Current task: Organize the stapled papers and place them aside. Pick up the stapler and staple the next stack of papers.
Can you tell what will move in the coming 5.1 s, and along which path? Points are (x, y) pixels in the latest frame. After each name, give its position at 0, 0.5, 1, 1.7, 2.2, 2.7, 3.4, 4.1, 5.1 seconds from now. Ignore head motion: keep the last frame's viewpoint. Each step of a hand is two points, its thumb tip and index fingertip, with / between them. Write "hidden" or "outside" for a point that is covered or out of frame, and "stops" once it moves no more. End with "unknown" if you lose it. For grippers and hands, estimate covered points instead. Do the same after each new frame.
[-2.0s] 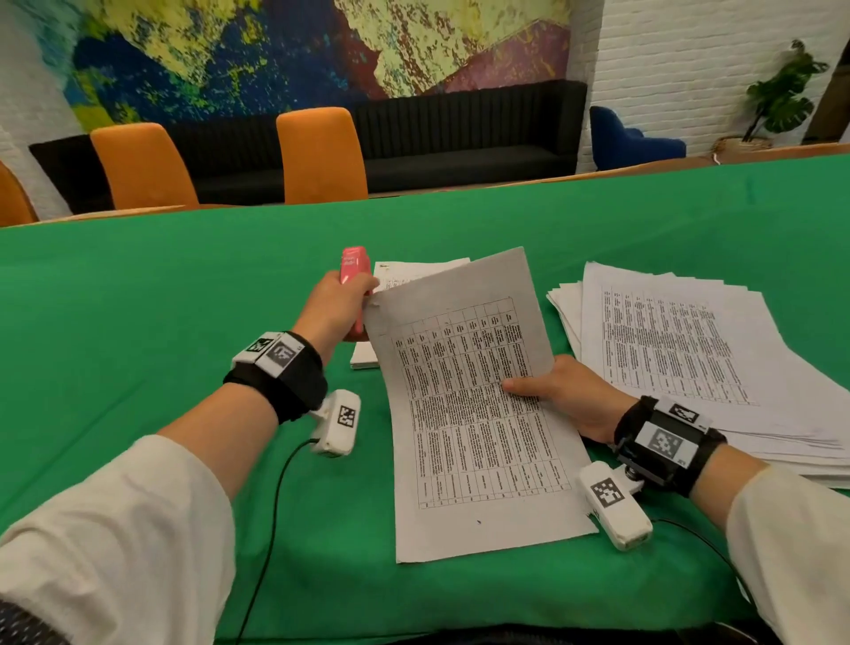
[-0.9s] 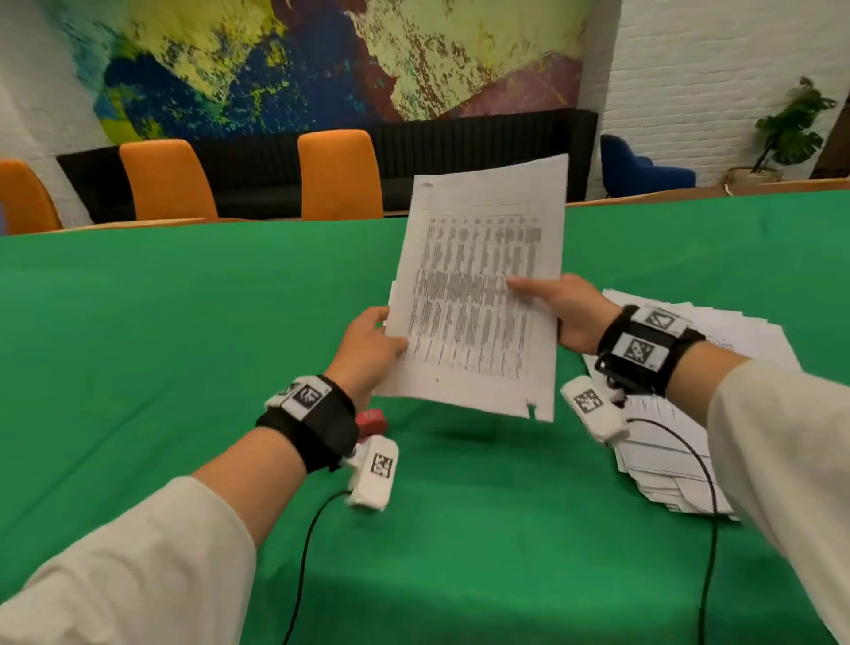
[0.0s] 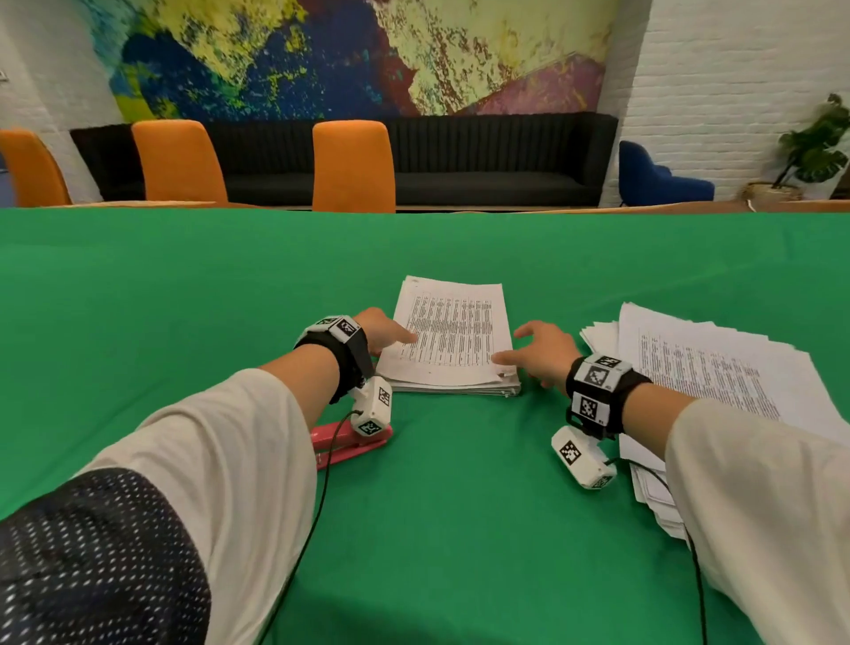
pink stapler: (345, 446) (345, 446) (345, 446) (345, 446) (356, 454) (379, 469) (373, 453) (356, 428) (468, 443)
set of printed sheets: (711, 372) (711, 372) (711, 372) (711, 372) (729, 467) (685, 556) (660, 594) (579, 602) (570, 604)
left hand: (419, 338)/(393, 336) (384, 384)/(398, 362) (390, 382)/(403, 353) (397, 372)/(396, 352) (373, 451)/(387, 432) (410, 438)/(391, 421) (359, 459)/(397, 425) (343, 444)/(330, 431) (456, 463)/(459, 436)
right hand: (492, 356)/(515, 337) (491, 397)/(494, 367) (492, 396)/(496, 370) (491, 386)/(504, 357) (620, 455)/(615, 418) (631, 494)/(641, 400) (651, 482)/(646, 462) (536, 482)/(532, 459) (531, 555)/(495, 413)

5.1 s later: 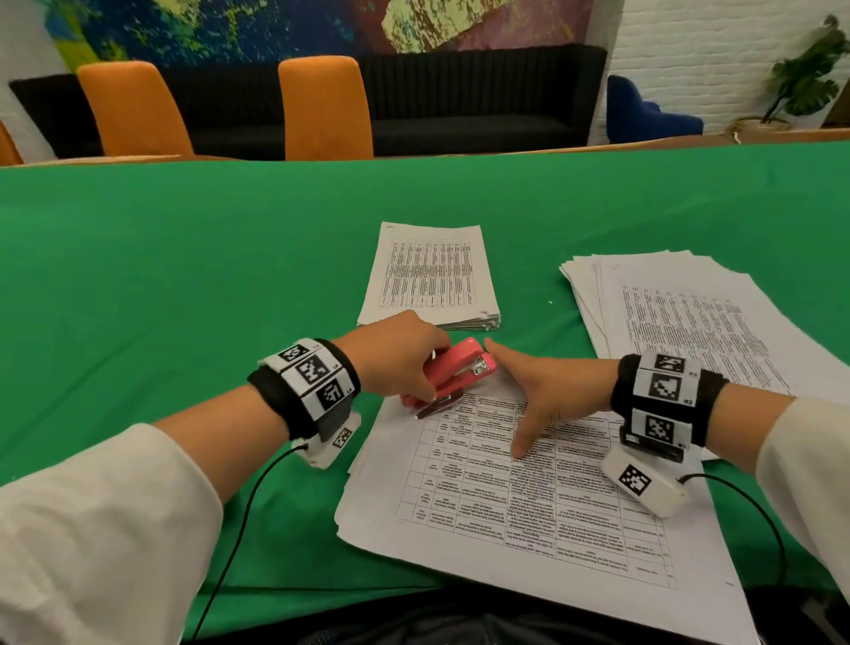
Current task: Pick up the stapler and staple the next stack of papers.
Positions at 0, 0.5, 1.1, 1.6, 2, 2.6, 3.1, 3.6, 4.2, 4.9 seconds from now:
pink stapler: (450, 371) (404, 382) (460, 400) (445, 392) (401, 367) (408, 331) (366, 348) (356, 346) (342, 344) (342, 344)
set of printed sheets: (538, 485) (540, 485) (535, 490) (531, 489) (532, 484) (523, 487) (523, 487) (523, 487) (529, 479) (518, 476)
left hand: (439, 389)/(441, 366) (385, 380)/(388, 371) (430, 391)/(447, 384) (416, 387)/(431, 377) (387, 386)/(384, 366) (436, 339)/(395, 338) (385, 360)/(354, 353) (427, 359)/(425, 345) (424, 436)/(475, 372) (420, 439)/(478, 380)
right hand: (510, 464)/(476, 344) (520, 453)/(482, 356) (522, 456)/(475, 355) (521, 458)/(469, 365) (520, 456)/(474, 362) (431, 363)/(429, 382) (433, 398)/(432, 403) (438, 403)/(432, 387) (539, 402)/(533, 399) outside

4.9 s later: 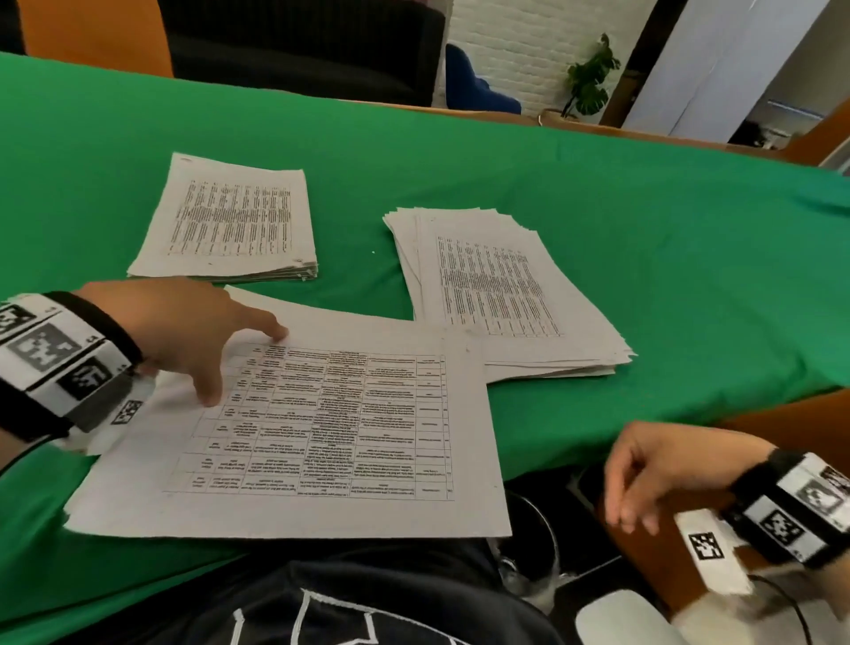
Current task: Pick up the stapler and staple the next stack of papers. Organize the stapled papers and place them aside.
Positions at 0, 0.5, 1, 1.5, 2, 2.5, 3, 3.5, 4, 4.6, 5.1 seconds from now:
set of printed sheets: (319, 423) (315, 425) (323, 421) (329, 424) (334, 428) (330, 354) (228, 81) (219, 173) (180, 118) (209, 164) (217, 144)
left hand: (217, 404)/(291, 332) (214, 392)/(258, 312) (243, 410)/(275, 331) (225, 399)/(290, 324) (227, 402)/(235, 304) (142, 295)/(127, 295) (142, 107)/(119, 69) (147, 169)/(144, 133) (120, 125)/(94, 66) (125, 136)/(118, 94) (154, 128)/(121, 79)
right hand: (614, 514)/(601, 509) (559, 513)/(551, 519) (557, 513)/(554, 510) (505, 460)/(491, 472) (332, 350)/(338, 302) (371, 292)/(373, 285) (377, 162)/(371, 147) (348, 160)/(346, 172) (330, 130)/(328, 133) (326, 143)/(326, 127) (334, 139)/(328, 130)

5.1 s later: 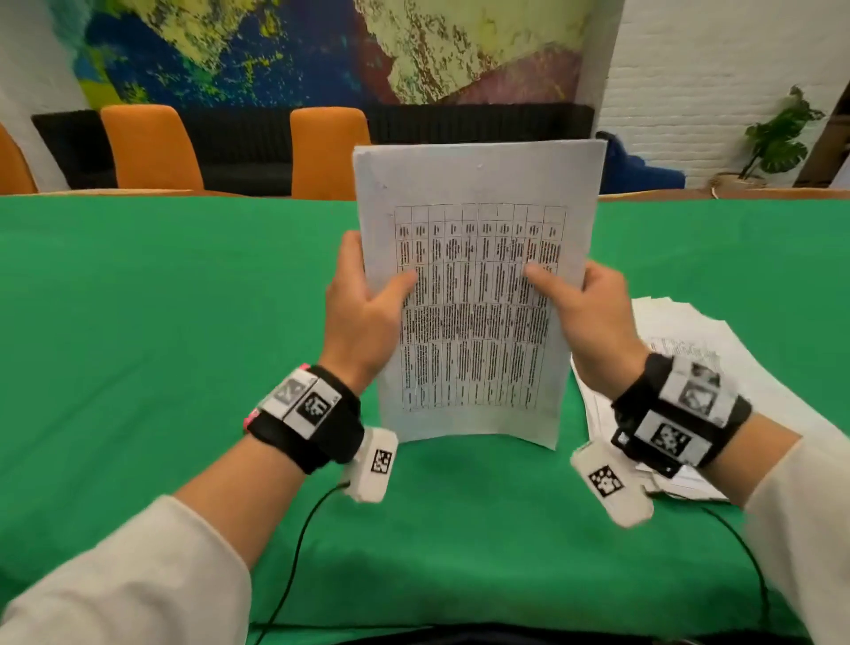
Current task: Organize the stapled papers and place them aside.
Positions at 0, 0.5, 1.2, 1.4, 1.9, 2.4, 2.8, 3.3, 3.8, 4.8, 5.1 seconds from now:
pink stapler: (251, 420) (251, 420) (251, 420) (251, 420) (251, 420) (251, 420) (277, 406) (292, 398) (282, 247) (377, 290) (379, 288)
set of printed sheets: (474, 299) (474, 285) (481, 232) (477, 283) (468, 289) (461, 290) (486, 400) (495, 400) stops
left hand: (412, 274)/(396, 245) (421, 266)/(404, 249) (430, 247)/(431, 231) (431, 284)/(430, 276) (436, 329)/(433, 331) (431, 375)/(434, 365) (369, 406)/(366, 409) (288, 416)/(271, 407) (269, 238)/(283, 236) (392, 249)/(393, 286) (392, 249)/(393, 286)
right hand: (529, 267)/(523, 259) (520, 270)/(511, 260) (523, 238)/(516, 223) (513, 280)/(507, 267) (500, 320)/(493, 309) (493, 346)/(484, 343) (527, 441)/(522, 439) (548, 442)/(533, 441) stops

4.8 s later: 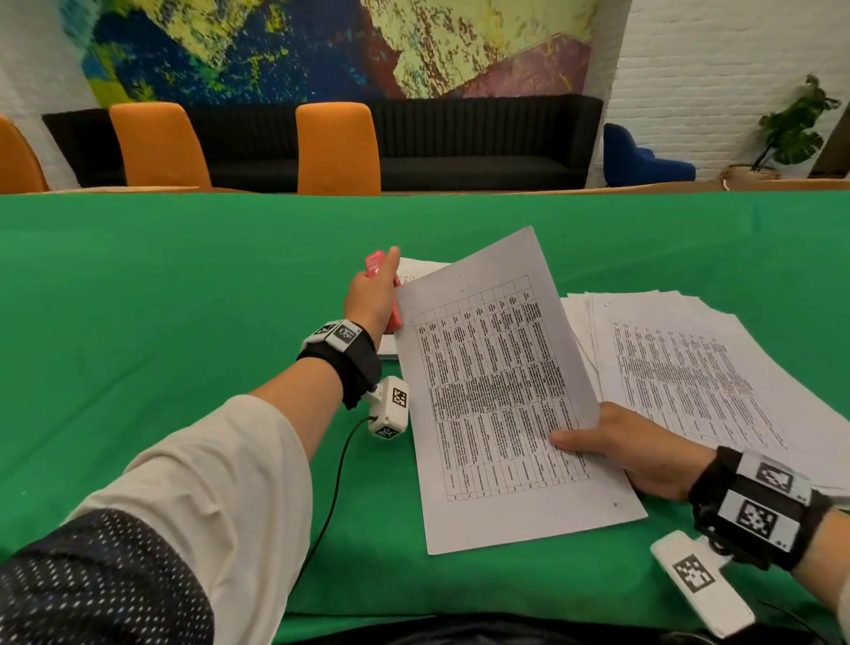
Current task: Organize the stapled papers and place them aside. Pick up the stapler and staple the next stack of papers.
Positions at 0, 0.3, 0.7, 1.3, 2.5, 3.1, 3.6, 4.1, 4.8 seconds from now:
pink stapler: (382, 285) (385, 282) (382, 271) (339, 390) (334, 414) stops
set of printed sheets: (502, 392) (503, 392) (502, 398) (521, 363) (433, 302) stops
left hand: (398, 244)/(398, 281) (398, 244)/(398, 280) (404, 249)/(400, 287) (364, 395)/(360, 392) (386, 324)/(380, 325) (382, 350)/(381, 327) (371, 364)/(370, 338) (368, 364)/(366, 340) (382, 348)/(364, 329)
right hand: (553, 436)/(539, 433) (553, 436)/(539, 432) (552, 437)/(538, 434) (566, 411)/(550, 407) (478, 339)/(493, 331) (469, 356)/(466, 338) (471, 359)/(467, 340) (470, 360)/(467, 341) (496, 329)/(507, 305)

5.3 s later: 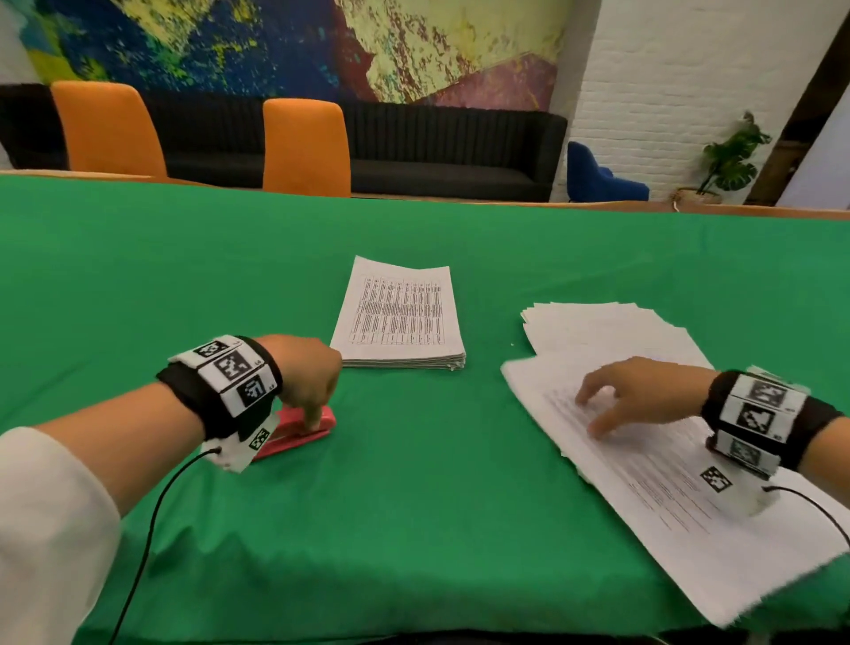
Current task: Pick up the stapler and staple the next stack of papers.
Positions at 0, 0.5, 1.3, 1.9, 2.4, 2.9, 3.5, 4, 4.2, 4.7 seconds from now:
pink stapler: (295, 430) (334, 440) (319, 413) (394, 401) (414, 419) (375, 427) (422, 442) (393, 419) (394, 419) (314, 388)
set of printed sheets: (657, 465) (657, 491) (505, 505) (504, 526) (500, 534) (504, 535) (471, 545) (490, 535) (495, 539) (493, 510)
left hand: (315, 428)/(310, 410) (360, 433)/(334, 407) (312, 433)/(326, 379) (384, 422)/(384, 393) (392, 425)/(402, 402) (354, 428)/(356, 410) (398, 433)/(410, 417) (377, 425)/(375, 406) (374, 427)/(374, 407) (307, 404)/(294, 403)
right hand: (581, 432)/(575, 403) (604, 422)/(611, 400) (452, 443)/(416, 374) (462, 506)/(435, 412) (469, 510)/(437, 397) (477, 507)/(446, 399) (475, 511)/(445, 392) (483, 501)/(455, 392) (479, 503)/(450, 392) (435, 480)/(419, 413)

